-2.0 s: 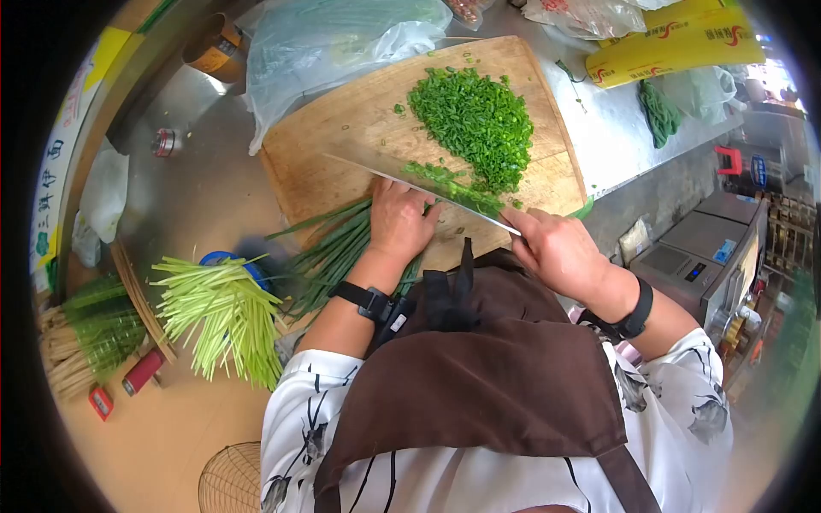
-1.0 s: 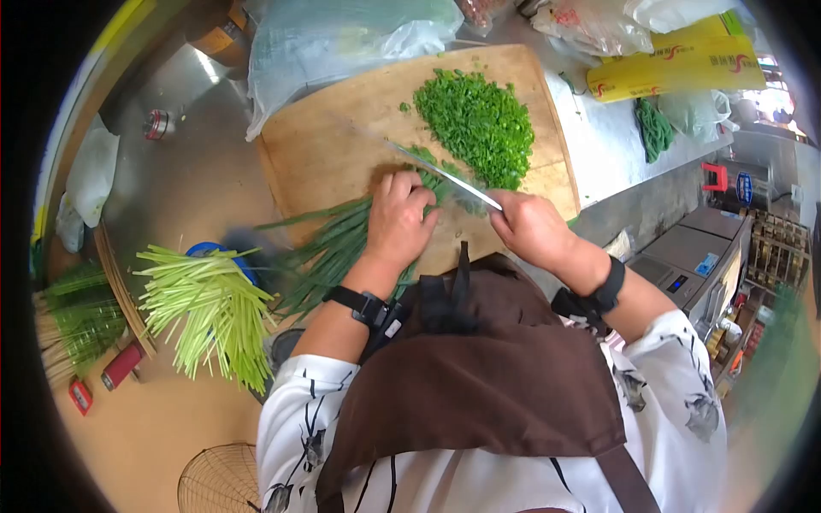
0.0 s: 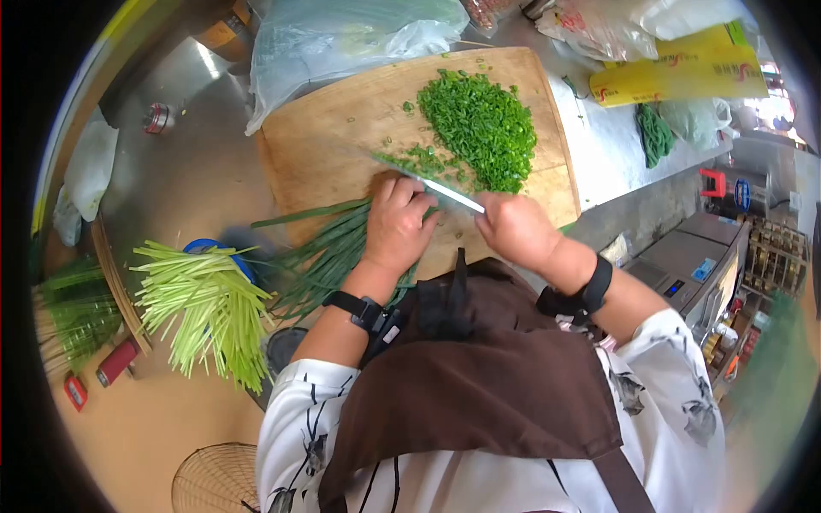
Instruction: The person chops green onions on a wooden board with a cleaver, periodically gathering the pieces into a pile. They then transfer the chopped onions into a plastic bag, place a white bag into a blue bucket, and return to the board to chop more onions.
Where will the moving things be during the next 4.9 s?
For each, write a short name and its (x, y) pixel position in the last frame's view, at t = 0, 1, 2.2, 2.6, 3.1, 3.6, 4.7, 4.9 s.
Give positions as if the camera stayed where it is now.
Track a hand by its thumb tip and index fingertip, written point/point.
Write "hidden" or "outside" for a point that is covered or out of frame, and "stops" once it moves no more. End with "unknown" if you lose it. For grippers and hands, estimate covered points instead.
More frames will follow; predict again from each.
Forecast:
steel cleaver with wooden handle: (430, 181) (424, 186) (415, 177) (422, 183) (458, 131) (457, 136) (481, 117) (481, 117)
bunch of dark green onion stalks: (346, 241) (346, 243) (344, 248) (344, 248) (361, 212) (392, 201) (376, 219) (363, 225)
left hand: (434, 216)/(433, 206) (433, 218)/(433, 204) (431, 225)/(431, 214) (429, 223)/(429, 210) (449, 188)/(460, 168) (445, 204)/(412, 127) (357, 166)/(345, 151) (317, 214)/(310, 209)
right hand: (478, 216)/(486, 213) (483, 227)/(491, 225) (475, 220)/(484, 220) (482, 232)/(494, 234) (512, 192)/(516, 195) (513, 192)/(517, 194) (458, 228)/(470, 214) (410, 276)/(423, 261)

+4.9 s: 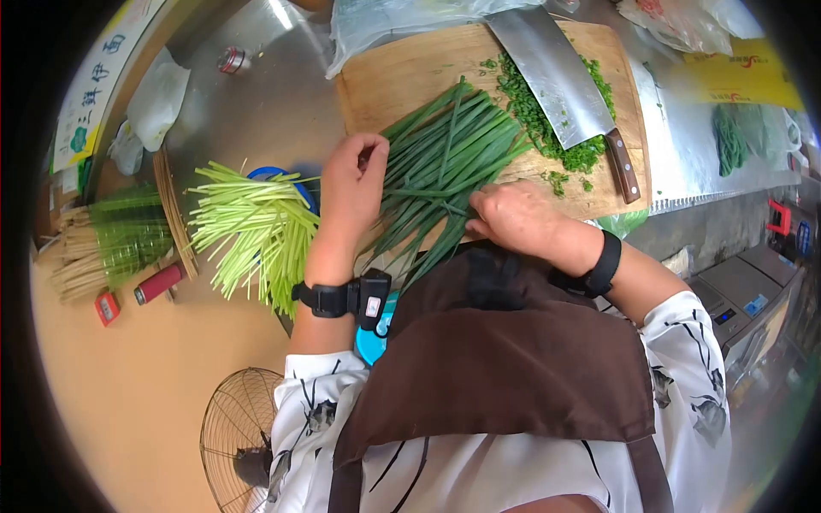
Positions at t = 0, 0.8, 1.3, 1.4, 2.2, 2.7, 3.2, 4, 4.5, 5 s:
steel cleaver with wooden handle: (559, 85) (559, 85) (559, 85) (559, 85) (559, 85) (559, 85) (556, 79) (557, 84) (525, 147) (527, 147)
bunch of dark green onion stalks: (434, 167) (458, 167) (458, 180) (460, 180) (458, 169) (457, 167) (448, 167) (434, 170) (422, 172) (420, 174)
left hand: (388, 149)/(381, 144) (465, 118)/(457, 113) (489, 148)/(474, 143) (490, 147)/(476, 143) (501, 164)/(493, 151) (503, 163)/(495, 153) (500, 159)/(499, 152) (502, 154)/(499, 149) stops
right hand: (473, 227)/(488, 215) (492, 160)/(500, 172) (488, 158)/(481, 156) (492, 155)/(481, 157) (501, 149)/(493, 160) (507, 146)/(500, 165) (612, 136)/(615, 126) (603, 153)/(593, 149) (593, 202)/(583, 175) (591, 195)/(595, 192)

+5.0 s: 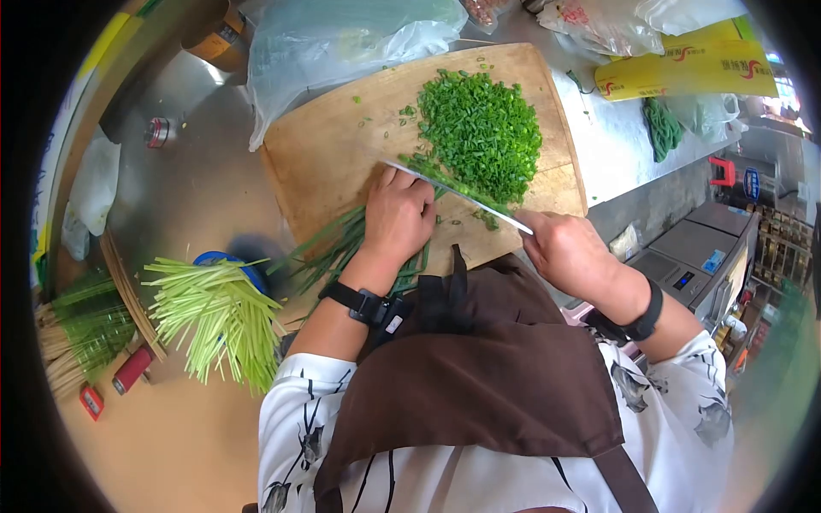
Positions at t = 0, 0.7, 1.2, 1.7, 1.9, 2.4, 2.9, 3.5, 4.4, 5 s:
steel cleaver with wooden handle: (455, 194) (443, 188) (443, 189) (441, 191) (434, 176) (435, 180) (427, 179) (435, 190) (424, 189) (426, 194)
bunch of dark green onion stalks: (357, 241) (355, 248) (356, 250) (356, 251) (354, 250) (353, 251) (354, 254) (352, 259) stops
left hand: (428, 203)/(425, 204) (429, 207)/(426, 203) (428, 209)/(428, 201) (428, 210)/(428, 203) (427, 208)/(427, 200) (427, 208)/(426, 199) (428, 213)/(424, 204) (424, 219)/(422, 207) (423, 223)/(421, 211) (422, 225)/(419, 219)
right hand: (524, 237)/(527, 231) (499, 225)/(503, 220) (503, 227)/(501, 219) (500, 227)/(503, 222) (497, 218)/(499, 213) (495, 222)/(494, 215) (490, 219)/(496, 219) (504, 234)/(510, 234) (477, 222)/(482, 220) (484, 233)/(488, 231)

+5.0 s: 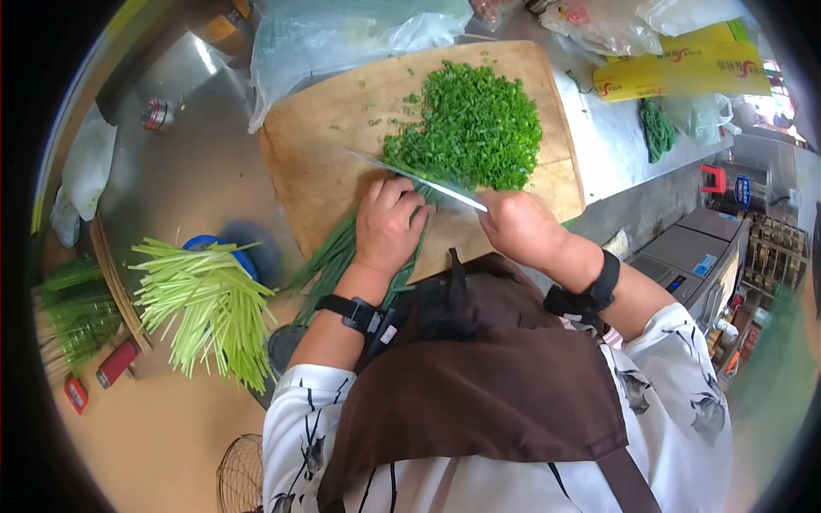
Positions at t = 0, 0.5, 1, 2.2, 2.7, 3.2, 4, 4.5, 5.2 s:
steel cleaver with wooden handle: (427, 182) (421, 183) (421, 190) (428, 188) (425, 183) (413, 189) (414, 192) (409, 198) (423, 201)
bunch of dark green onion stalks: (349, 249) (347, 252) (347, 252) (347, 255) (346, 256) (348, 259) (343, 266) stops
left hand: (422, 212)/(420, 206) (422, 214)/(418, 203) (420, 214)/(419, 204) (419, 213)/(417, 206) (419, 213)/(415, 206) (429, 228)/(420, 216) (417, 225)/(412, 218) stops
right hand: (487, 220)/(490, 219) (478, 213)/(482, 213) (479, 217)/(481, 217) (499, 232)/(506, 232) (492, 225)/(499, 224) (473, 221)/(478, 220) (479, 226)/(484, 226) (470, 229)/(476, 227) (495, 244)/(503, 243)

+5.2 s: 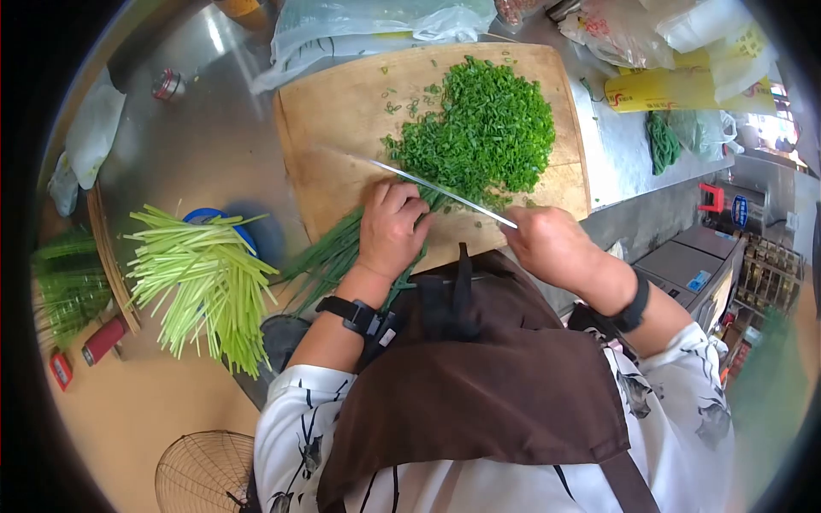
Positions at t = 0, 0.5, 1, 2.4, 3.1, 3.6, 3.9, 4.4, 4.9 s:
steel cleaver with wooden handle: (439, 189) (435, 183) (421, 163) (485, 121) (483, 115) (480, 124) (487, 114) (446, 161) (514, 118)
bunch of dark green onion stalks: (349, 249) (349, 249) (355, 238) (399, 228) (398, 191) (383, 197) (384, 198) (374, 207) (367, 198)
left hand: (427, 218)/(424, 211) (426, 217)/(422, 210) (430, 216)/(424, 210) (418, 199)/(390, 191) (446, 201)/(404, 127) (421, 217)/(408, 135) (439, 218)/(398, 133) (430, 212)/(391, 144) (416, 186)/(394, 130)
right hand: (509, 236)/(517, 236) (503, 227)/(509, 229) (485, 205)/(492, 206) (421, 204)/(435, 208) (534, 173)/(536, 160) (552, 181)/(549, 158) (550, 186)/(556, 164) (520, 224)/(524, 206) (549, 170)/(549, 176)

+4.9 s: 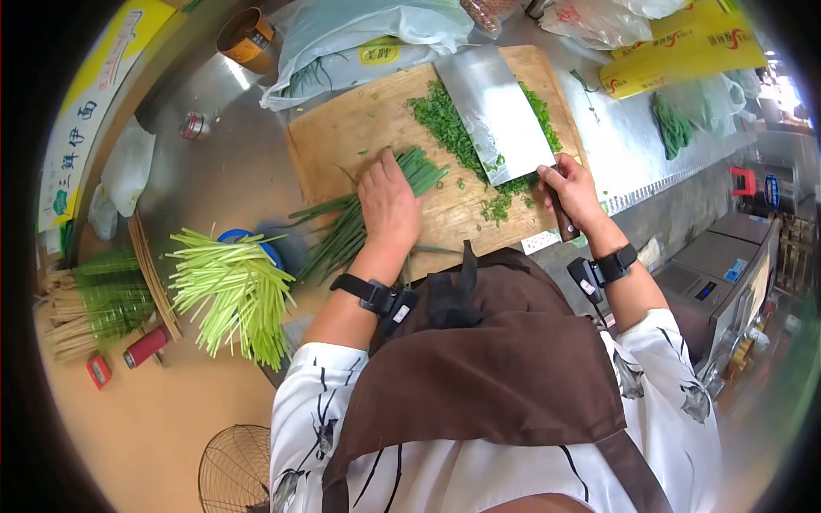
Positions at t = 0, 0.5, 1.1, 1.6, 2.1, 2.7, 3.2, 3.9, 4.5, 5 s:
steel cleaver with wooden handle: (500, 122) (497, 123) (497, 123) (497, 123) (497, 123) (495, 119) (498, 127) (439, 170) (455, 178) (438, 162)
bunch of dark green onion stalks: (369, 212) (372, 214) (387, 227) (398, 218) (401, 223) (383, 211) (377, 216) (366, 222) stops
left hand: (414, 197)/(385, 150) (412, 182)/(382, 152) (402, 185)/(389, 180) (418, 192)/(402, 192) (425, 193)/(421, 186) (433, 195)/(430, 189) (435, 197)/(431, 189) (433, 192)/(429, 188) stops
right hand: (538, 167)/(542, 173) (456, 220)/(474, 224) (415, 200)/(419, 215) (414, 200)/(413, 208) (422, 198)/(424, 212) (527, 182)/(529, 172) (537, 183)/(538, 169) (500, 222)/(494, 204) (512, 220)/(512, 211) (498, 206)/(504, 205)

